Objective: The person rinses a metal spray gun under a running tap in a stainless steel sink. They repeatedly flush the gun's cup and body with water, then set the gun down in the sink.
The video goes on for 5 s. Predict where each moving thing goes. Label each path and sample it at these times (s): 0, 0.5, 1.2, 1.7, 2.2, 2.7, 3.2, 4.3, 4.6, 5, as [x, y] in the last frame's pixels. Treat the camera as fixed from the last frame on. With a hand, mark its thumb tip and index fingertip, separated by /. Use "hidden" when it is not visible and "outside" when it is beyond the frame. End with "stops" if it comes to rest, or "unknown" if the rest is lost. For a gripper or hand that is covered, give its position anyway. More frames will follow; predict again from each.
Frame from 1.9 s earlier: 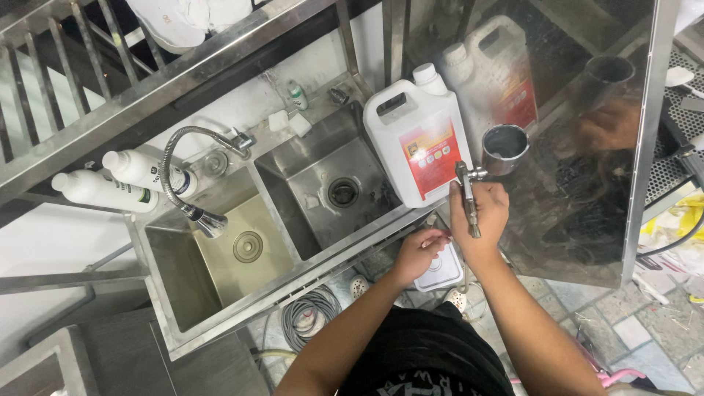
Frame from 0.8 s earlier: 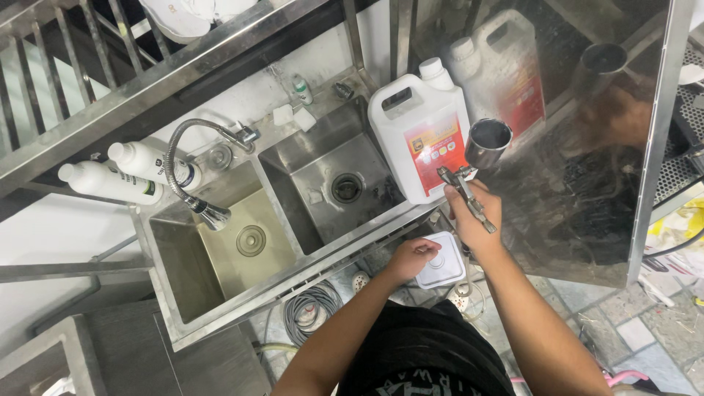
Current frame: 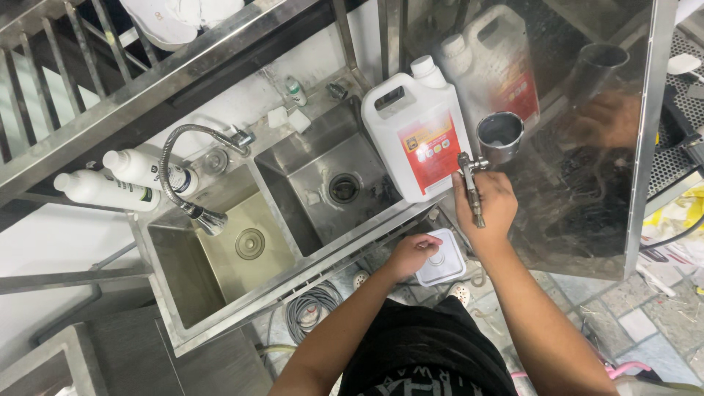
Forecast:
metal spray gun with side cup: [469, 176] [450, 183] [464, 175] [483, 170] [454, 180] [432, 188] [457, 177] [440, 188] [446, 185] [465, 177]
left hand: [437, 249]/[442, 244] [432, 251]/[436, 245] [418, 254]/[422, 249] [423, 255]/[425, 250] [421, 254]/[424, 249] stops
right hand: [455, 175]/[467, 185] [439, 185]/[446, 194] [452, 178]/[452, 187] [470, 171]/[479, 179] [445, 183]/[451, 188] [420, 194]/[420, 200] [444, 176]/[443, 188] [429, 194]/[433, 205] [437, 189]/[438, 199] [455, 181]/[454, 187]

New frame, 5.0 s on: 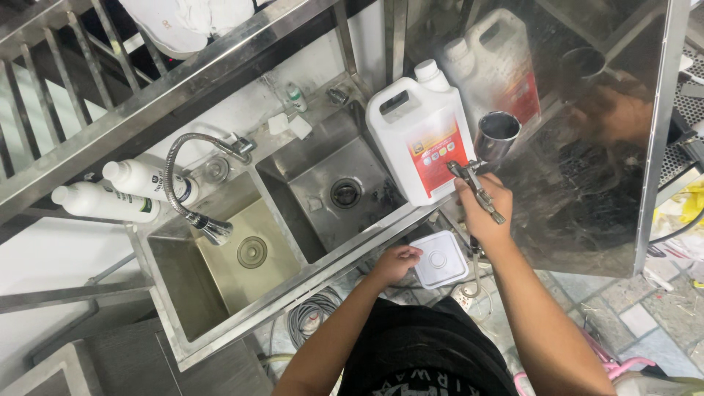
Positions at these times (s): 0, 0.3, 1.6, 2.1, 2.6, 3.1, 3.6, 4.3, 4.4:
metal spray gun with side cup: [470, 179] [481, 172] [451, 184] [466, 184] [482, 177] [464, 188] [459, 191] [476, 179] [479, 177]
left hand: [420, 258]/[424, 252] [420, 256]/[424, 252] [419, 253]/[422, 249] [421, 255]/[424, 250] [421, 253]/[425, 248] [412, 250]/[415, 247] [364, 237]/[367, 228] [377, 243]/[381, 235] [378, 243]/[382, 236]
right hand: [460, 183]/[459, 189] [469, 177]/[475, 187] [437, 190]/[436, 191] [454, 187]/[461, 200] [467, 177]/[481, 187] [452, 191]/[452, 203] [446, 198]/[444, 203] [465, 181]/[469, 192] [467, 180]/[474, 184]

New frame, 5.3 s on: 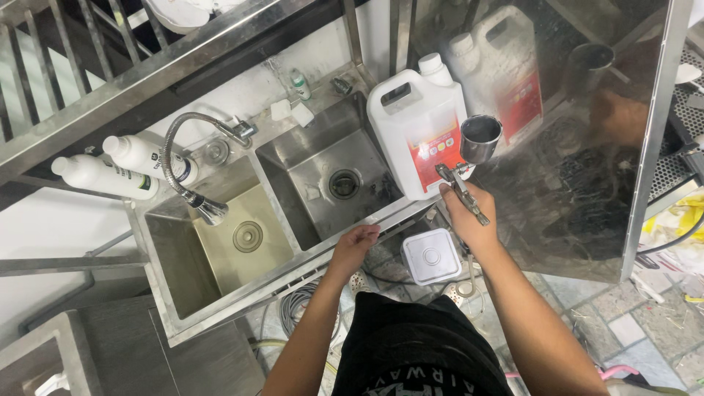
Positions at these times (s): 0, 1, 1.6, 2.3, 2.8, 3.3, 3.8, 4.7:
metal spray gun with side cup: [458, 183] [465, 185] [457, 187] [474, 180] [466, 187] [451, 190] [463, 186] [475, 181]
left hand: [374, 236]/[379, 229] [455, 236]/[458, 227] [453, 238]/[457, 230] [456, 234]/[459, 225] [440, 231]/[445, 229] stops
right hand: [444, 188]/[447, 201] [457, 190]/[449, 196] [445, 191]/[442, 203] [462, 180]/[468, 191] [457, 191]/[462, 196] [441, 195]/[439, 201] [452, 189]/[453, 199] [464, 183]/[470, 192]

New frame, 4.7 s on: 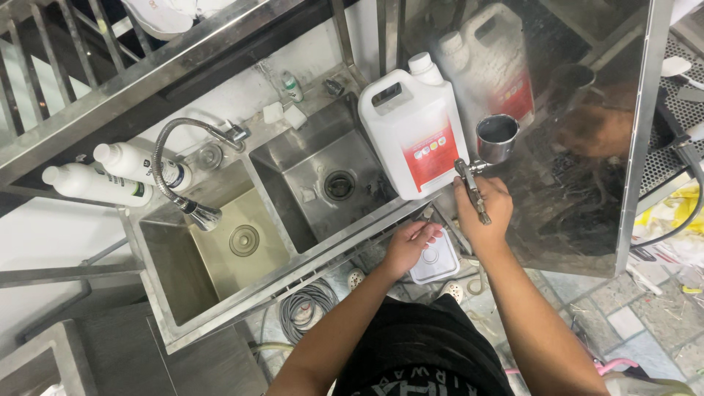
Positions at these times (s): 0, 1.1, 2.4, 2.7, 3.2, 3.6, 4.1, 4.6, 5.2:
metal spray gun with side cup: [469, 179] [460, 179] [442, 186] [448, 179] [470, 177] [475, 194] [480, 189] [473, 178] [446, 187]
left hand: [432, 228]/[440, 229] [427, 229]/[436, 229] [423, 231]/[432, 232] [420, 232]/[429, 233] [422, 232]/[431, 234] [420, 237]/[428, 240] [401, 246]/[410, 250] [399, 246]/[407, 249] [394, 243]/[403, 246]
right hand: [458, 181]/[464, 190] [449, 184]/[453, 197] [431, 190]/[433, 200] [436, 182]/[439, 196] [457, 177]/[462, 190] [461, 196]/[471, 198] [466, 193]/[469, 200] [463, 179]/[472, 193] [435, 187]/[445, 200]

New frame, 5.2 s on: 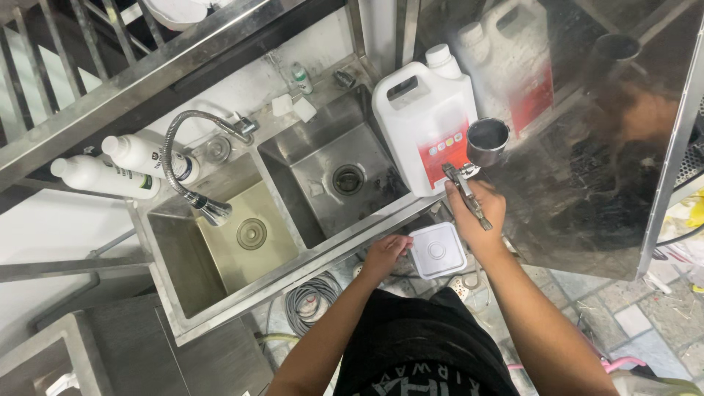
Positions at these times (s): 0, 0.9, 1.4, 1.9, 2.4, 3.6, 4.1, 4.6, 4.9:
metal spray gun with side cup: [460, 184] [479, 173] [477, 172] [457, 178] [463, 175] [470, 172] [458, 177] [455, 177] [465, 174]
right hand: [449, 184]/[458, 197] [467, 174]/[469, 186] [467, 172]/[475, 180] [448, 181]/[453, 188] [452, 180]/[450, 185] [459, 174]/[468, 181] [447, 179]/[454, 188] [443, 180]/[443, 184] [452, 178]/[453, 184]

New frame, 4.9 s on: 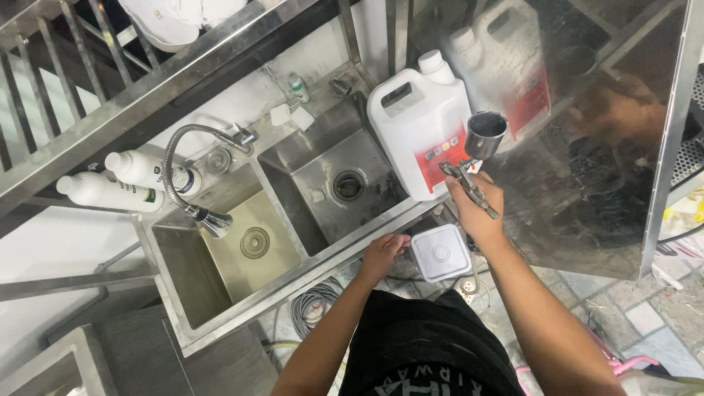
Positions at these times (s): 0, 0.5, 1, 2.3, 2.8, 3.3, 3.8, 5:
metal spray gun with side cup: [463, 177] [476, 174] [485, 167] [474, 157] [484, 155] [480, 155] [474, 164] [483, 186]
right hand: [450, 182]/[452, 188] [463, 175]/[467, 187] [471, 166]/[480, 178] [461, 161]/[467, 171] [470, 158]/[476, 169] [472, 159]/[478, 164] [465, 169]/[468, 175] [472, 188]/[474, 196]

